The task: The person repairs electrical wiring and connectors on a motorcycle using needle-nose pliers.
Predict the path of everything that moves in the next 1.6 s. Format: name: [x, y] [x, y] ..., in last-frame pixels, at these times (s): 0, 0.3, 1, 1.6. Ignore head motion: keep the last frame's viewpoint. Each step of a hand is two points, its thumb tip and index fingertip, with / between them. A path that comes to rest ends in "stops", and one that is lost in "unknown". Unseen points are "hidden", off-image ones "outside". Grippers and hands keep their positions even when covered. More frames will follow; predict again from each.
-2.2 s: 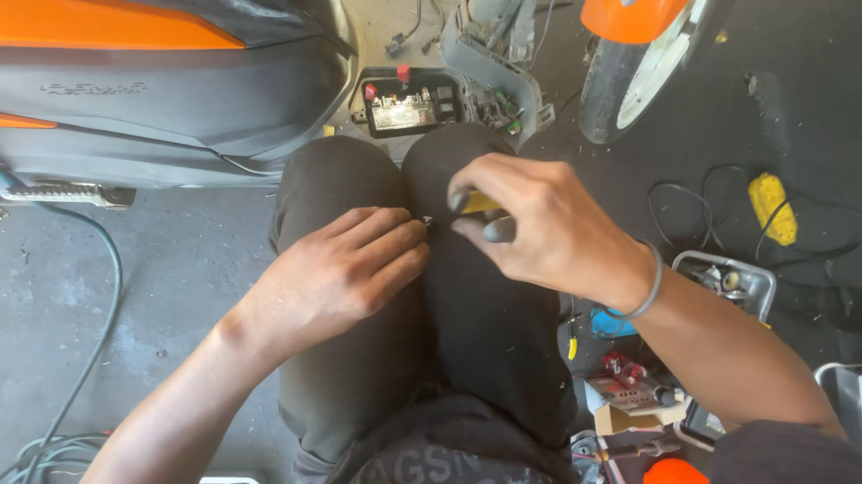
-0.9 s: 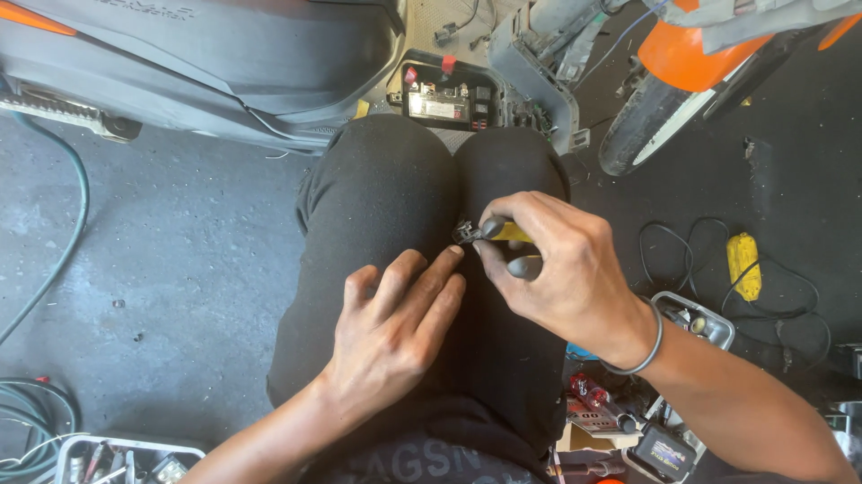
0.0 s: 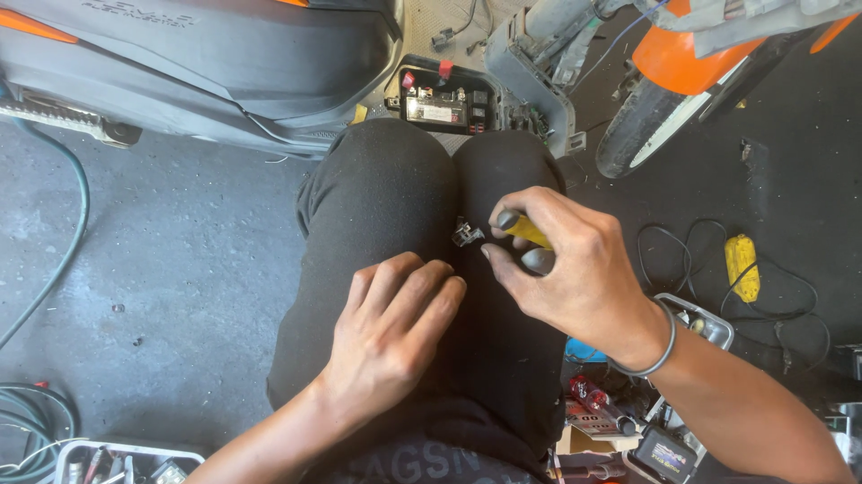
yellow and grey needle-nose pliers: [528, 238] [665, 290] [668, 402] [624, 392]
tiny metal terminal: hidden [457, 298] [480, 311] [486, 316]
left hand: [444, 302]/[459, 285] [454, 300]/[453, 300] [481, 321]/[476, 322] [492, 329]/[482, 326]
right hand: [488, 246]/[500, 229] [616, 259]/[689, 202] outside outside

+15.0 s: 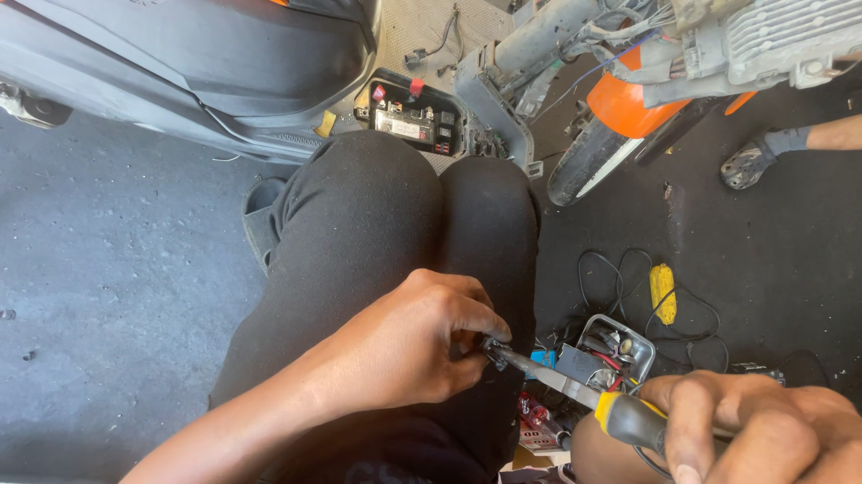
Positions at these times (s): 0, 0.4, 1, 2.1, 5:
yellow and grey needle-nose pliers: [607, 407] [608, 397] [652, 416] [556, 340] [603, 401]
left hand: [475, 356]/[514, 351] [482, 360]/[516, 346] [476, 348]/[506, 332] [483, 348]/[510, 328] [470, 352]/[507, 344]
right hand: [716, 405]/[730, 474] outside [785, 483]/outside [501, 341]/[541, 355] [735, 437]/[726, 454]

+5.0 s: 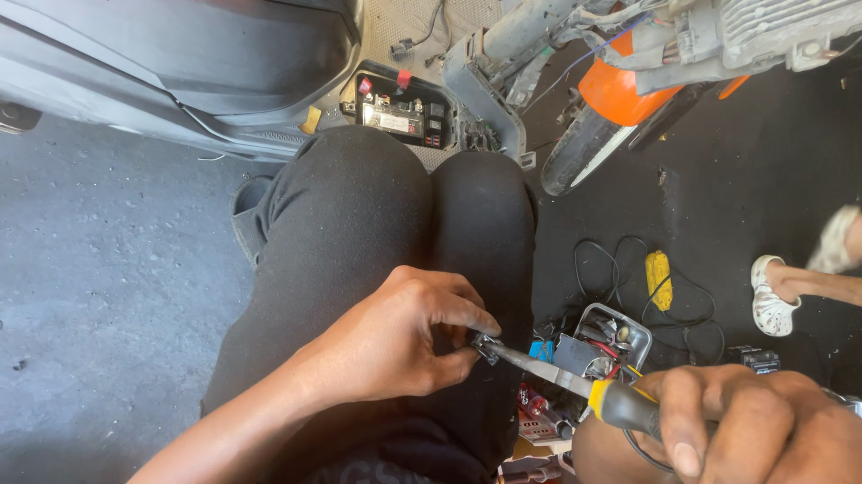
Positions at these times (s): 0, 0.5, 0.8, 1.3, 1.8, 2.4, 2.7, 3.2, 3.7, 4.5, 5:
yellow and grey needle-nose pliers: [601, 397] [605, 392] [625, 403] [578, 374] [565, 367] [563, 366] [562, 370] [571, 375] [641, 344] hidden hidden
small black and metal connector: [486, 348] [487, 347] [486, 343] [490, 337] [497, 341] [499, 340] [499, 342] [502, 346] [494, 337] [447, 293] [499, 263]
left hand: [465, 352]/[502, 344] [474, 352]/[504, 336] [473, 350]/[502, 334] [481, 348]/[502, 327] [489, 354]/[512, 333] [486, 350]/[511, 333] [487, 353]/[510, 334] [493, 357]/[515, 336] [493, 348]/[504, 328] [432, 311]/[464, 269] [489, 275]/[500, 252]
right hand: [734, 430]/[725, 447] outside [753, 451]/[763, 474] [537, 371]/[518, 351] [527, 371]/[507, 340] [521, 365]/[503, 337] [520, 366]/[504, 339] [528, 369]/[513, 344] [605, 330]/[596, 308] [527, 360]/[532, 355] [504, 361]/[504, 360]

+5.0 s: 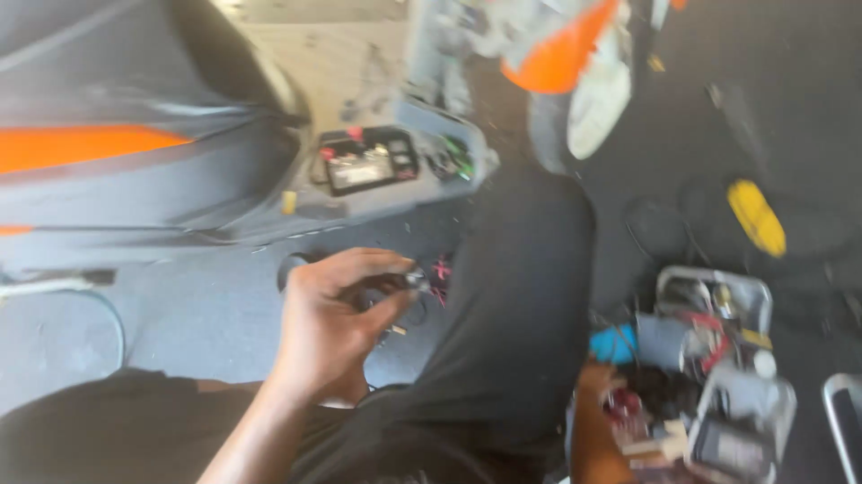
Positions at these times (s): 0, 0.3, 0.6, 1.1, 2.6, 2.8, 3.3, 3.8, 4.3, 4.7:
small black and metal connector: [416, 281] [433, 274] [443, 278] [412, 316] [324, 244] [327, 245] [400, 241] [440, 240] [362, 223] [291, 226]
left hand: [412, 294]/[412, 270] [430, 285]/[424, 259] [442, 288]/[435, 263] [413, 328]/[403, 306] [330, 251]/[321, 236] [332, 255]/[322, 236] [402, 252]/[396, 233] [439, 245]/[435, 223] [361, 233]/[353, 211] [296, 233]/[286, 212]
right hand: [600, 365]/[602, 364] [622, 348]/[628, 344] [660, 330]/[683, 338] [750, 310]/[768, 313] [470, 157]/[480, 163] [477, 147]/[483, 155] [434, 251]/[430, 225] [450, 256]/[445, 237] [408, 130]/[407, 117] [402, 62]/[414, 67]

